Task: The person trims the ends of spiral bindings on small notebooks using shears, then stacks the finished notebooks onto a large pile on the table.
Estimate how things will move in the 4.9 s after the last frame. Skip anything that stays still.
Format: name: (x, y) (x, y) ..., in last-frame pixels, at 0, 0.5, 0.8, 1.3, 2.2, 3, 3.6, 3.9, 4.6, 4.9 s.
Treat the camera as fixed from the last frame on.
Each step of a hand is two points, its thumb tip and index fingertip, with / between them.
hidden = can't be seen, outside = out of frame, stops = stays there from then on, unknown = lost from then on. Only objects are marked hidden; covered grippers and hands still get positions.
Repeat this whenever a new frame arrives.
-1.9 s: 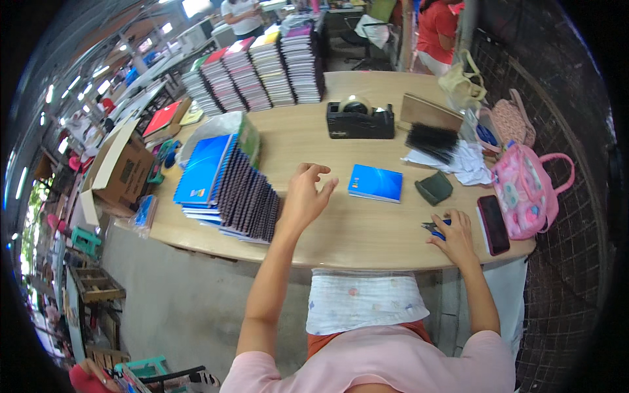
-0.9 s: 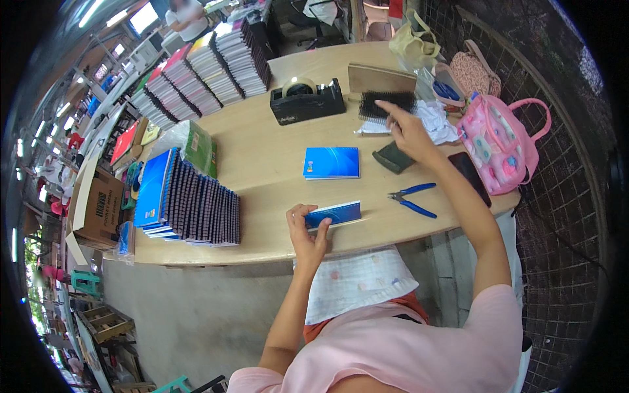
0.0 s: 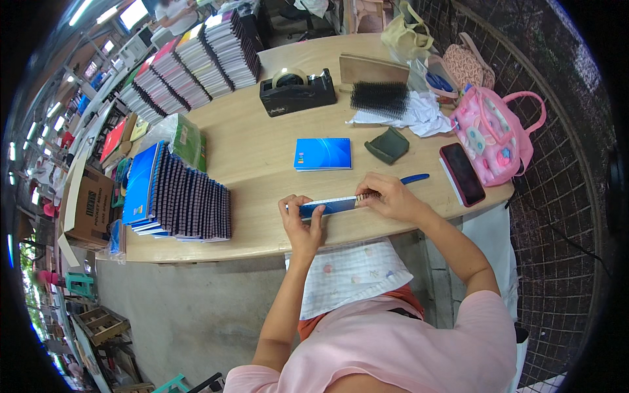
small blue notebook: (328, 206) (329, 207) (326, 206) (339, 211) (335, 211) (337, 195) stops
black phone in red case: (462, 174) (462, 174) (462, 174) (462, 174) (462, 174) (461, 164) (481, 181) (502, 203) (482, 189) (468, 175)
white lined punched sheets: (447, 179) (447, 179) (447, 179) (447, 179) (447, 179) (447, 179) (447, 179) (460, 181) (410, 168) (393, 189)
black spiral coil: (366, 196) (358, 202) (351, 196) (364, 202) (392, 188) (376, 125) stops
left hand: (320, 204)/(307, 204) (321, 205)/(309, 204) (315, 206)/(305, 205) (310, 216)/(313, 212) (314, 211)/(312, 210) (372, 185)/(371, 162) (444, 169)/(440, 149) (445, 174)/(439, 154) (398, 179)/(383, 147) (384, 201)/(359, 166)
right hand: (361, 205)/(357, 194) (353, 204)/(355, 194) (353, 202)/(358, 197) (366, 207)/(373, 203) (372, 197)/(368, 186) (452, 190)/(472, 165) (468, 208)/(496, 185) (486, 222)/(515, 209) (473, 209)/(500, 195) (465, 198)/(486, 179)

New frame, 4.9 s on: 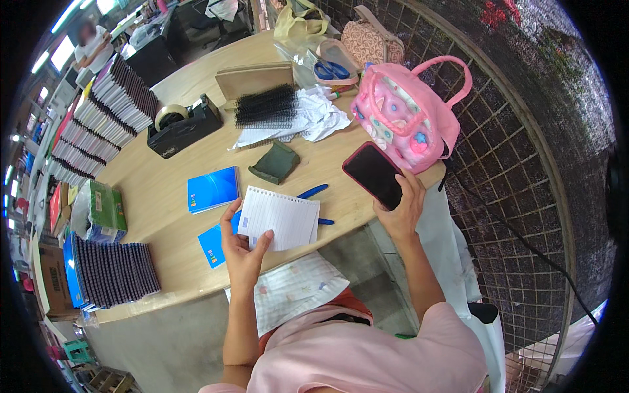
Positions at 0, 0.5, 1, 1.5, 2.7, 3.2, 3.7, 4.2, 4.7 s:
small blue notebook: (213, 245) (213, 245) (213, 245) (182, 227) (180, 237) (180, 237) (233, 241) (244, 243) (248, 242)
white lined punched sheets: (279, 218) (282, 236) (287, 229) (304, 198) (230, 240) (245, 242) (247, 223) hidden hidden
left hand: (273, 233)/(241, 201) (263, 243)/(251, 231) (255, 248)/(230, 230) (186, 242)/(173, 235) (220, 246)/(180, 225) (191, 248)/(163, 232) (212, 249)/(193, 230) (233, 248)/(210, 232) (237, 250)/(232, 240)
right hand: (382, 195)/(399, 174) (379, 195)/(391, 157) (317, 231)/(318, 221) (329, 211)/(332, 197) (256, 230)/(255, 215) (261, 240)/(261, 231) (260, 230)/(260, 218) (255, 236)/(257, 226) (257, 238)/(259, 230)

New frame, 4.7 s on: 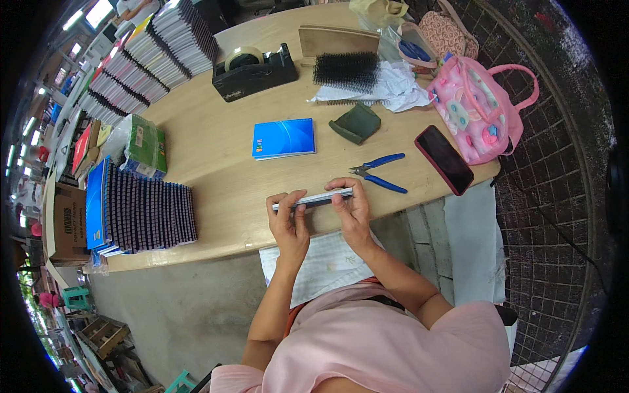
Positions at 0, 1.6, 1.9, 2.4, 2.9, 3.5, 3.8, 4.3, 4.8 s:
dark green rubber pad: (355, 123) (355, 123) (355, 123) (355, 123) (355, 123) (355, 123) (355, 123) (340, 177) (328, 190)
black spiral coil: hidden (342, 79) (365, 155) (367, 195) (365, 193) (352, 196) (375, 200) (365, 208) (346, 210)
left hand: (303, 205)/(301, 193) (314, 197)/(320, 191) (317, 198)/(322, 193) (318, 203)/(320, 200) (318, 202)/(321, 199) (319, 201)/(324, 195) (321, 203)/(323, 196) (313, 206)/(303, 190) (313, 203)/(288, 178)
right hand: (333, 194)/(333, 186) (333, 81)/(327, 76) (361, 150)/(357, 142) (357, 198)/(349, 189) (359, 198)/(354, 191) (345, 206)/(346, 189) (341, 168)/(344, 144) (343, 193)/(340, 188) (332, 192)/(326, 184)

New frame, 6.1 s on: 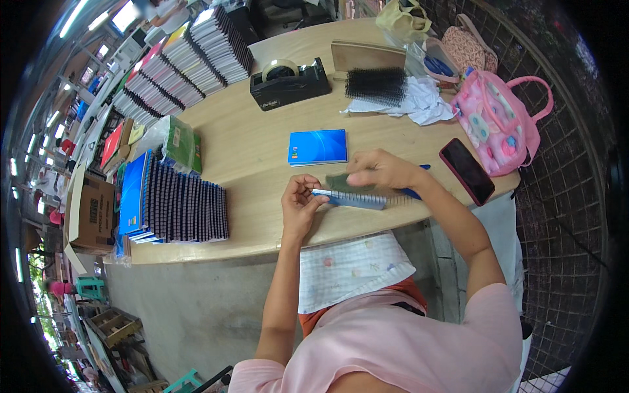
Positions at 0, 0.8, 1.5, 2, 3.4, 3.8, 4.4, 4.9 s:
blue-handled shears: (411, 192) (411, 192) (344, 193) (324, 201) (248, 344) (255, 333) (268, 346) (222, 330)
small blue notebook: (349, 199) (346, 204) (343, 222) (339, 228) (233, 340) (209, 381) (208, 358) (261, 332)
dark green rubber pad: (344, 183) (378, 141) stops
black spiral coil: (364, 197) (352, 189) (351, 210) (349, 215) hidden hidden (199, 359) (258, 329)
left hand: (328, 197)/(314, 180) (325, 196)/(300, 170) (324, 210)/(297, 175) (321, 213)/(292, 176) (209, 356)/(199, 350) (208, 382)/(201, 379) (200, 367)/(178, 372) (235, 329)/(217, 310)
right hand: (346, 183)/(347, 180) (383, 159)/(389, 129) (360, 201)/(348, 177) (341, 196)/(329, 194) (262, 325)/(244, 309) (271, 322)/(258, 285) (288, 338)/(263, 301) (255, 316)/(224, 295)

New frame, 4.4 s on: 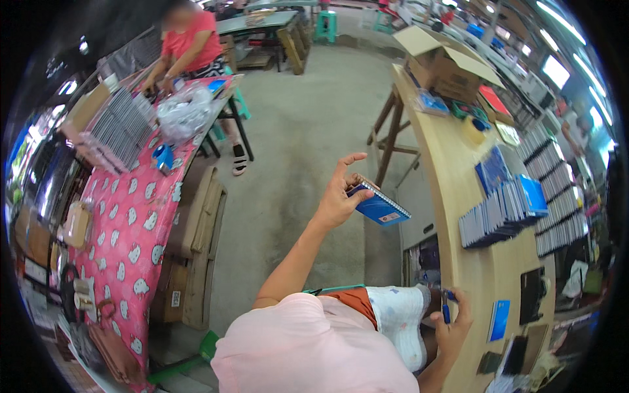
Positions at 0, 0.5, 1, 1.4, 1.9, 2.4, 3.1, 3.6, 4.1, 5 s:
blue-handled shears: (445, 305) (495, 275) (499, 273) (509, 284) (524, 298) (529, 327) (524, 350) (520, 355) (504, 366) (522, 375)
small blue notebook: (378, 204) (425, 285) (428, 286) (440, 290) (445, 300) (463, 312) (530, 145) (546, 186) (534, 189) (534, 189)
small blue notebook: (499, 320) (499, 320) (499, 320) (499, 320) (499, 320) (499, 320) (499, 320) (499, 320) (499, 320) (474, 312)
black spiral coil: (383, 196) (435, 284) (439, 289) (450, 294) (456, 306) (475, 314) (528, 246) (553, 194) hidden hidden
left hand: (372, 192)/(358, 155) (437, 262)/(450, 247) (441, 274)/(461, 257) (450, 282)/(470, 268) (458, 292)/(477, 277) (476, 299)/(492, 283) (530, 128)/(530, 131) (535, 172)/(551, 183) (512, 288)/(522, 275) (472, 301)/(484, 296)
right hand: (427, 312)/(452, 290) (454, 288)/(477, 267) (455, 284)/(475, 268) (469, 296)/(482, 285) (482, 306)/(490, 293) (472, 335)/(487, 325) (482, 366)/(482, 362) (475, 366)/(477, 364) (455, 367)/(472, 369) (509, 346)/(507, 347)

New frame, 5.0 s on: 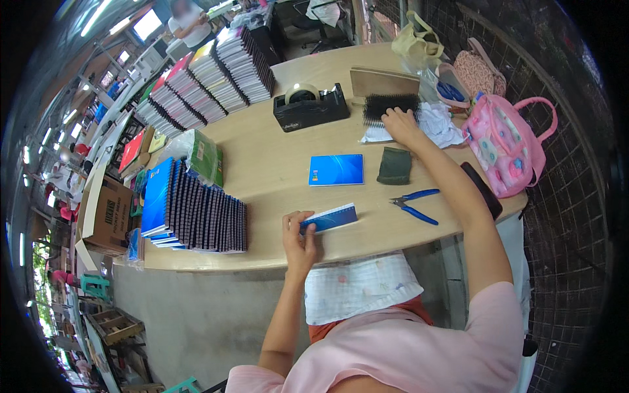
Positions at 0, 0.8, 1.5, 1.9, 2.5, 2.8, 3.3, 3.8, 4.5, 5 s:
small blue notebook: (329, 218) (333, 220) (334, 220) (335, 219) (336, 225) (346, 222) (372, 208) (356, 202) stops
dark green rubber pad: (394, 166) (394, 166) (394, 166) (394, 166) (369, 216) (363, 203) (383, 187) (367, 158) (356, 177) (373, 118)
black spiral coil: (389, 118) (375, 200) (372, 206) (366, 207) (388, 226) (382, 224) (366, 212) (351, 200) (361, 202) (357, 193)
left hand: (313, 228)/(305, 214) (325, 221)/(315, 218) (327, 220)/(316, 217) (328, 220)/(317, 218) (342, 225)/(317, 219) (348, 223)/(324, 216) (369, 221)/(344, 202) (340, 207)/(320, 196) (342, 205)/(327, 192) (337, 204)/(331, 193)
right hand: (386, 125)/(387, 125) (372, 202)/(366, 196) (365, 215)/(364, 204) (357, 220)/(361, 210) (370, 211)/(362, 208) (359, 205)/(361, 207) (366, 183)/(362, 180) (367, 162)/(361, 155) (346, 182)/(348, 177) (369, 137)/(373, 125)

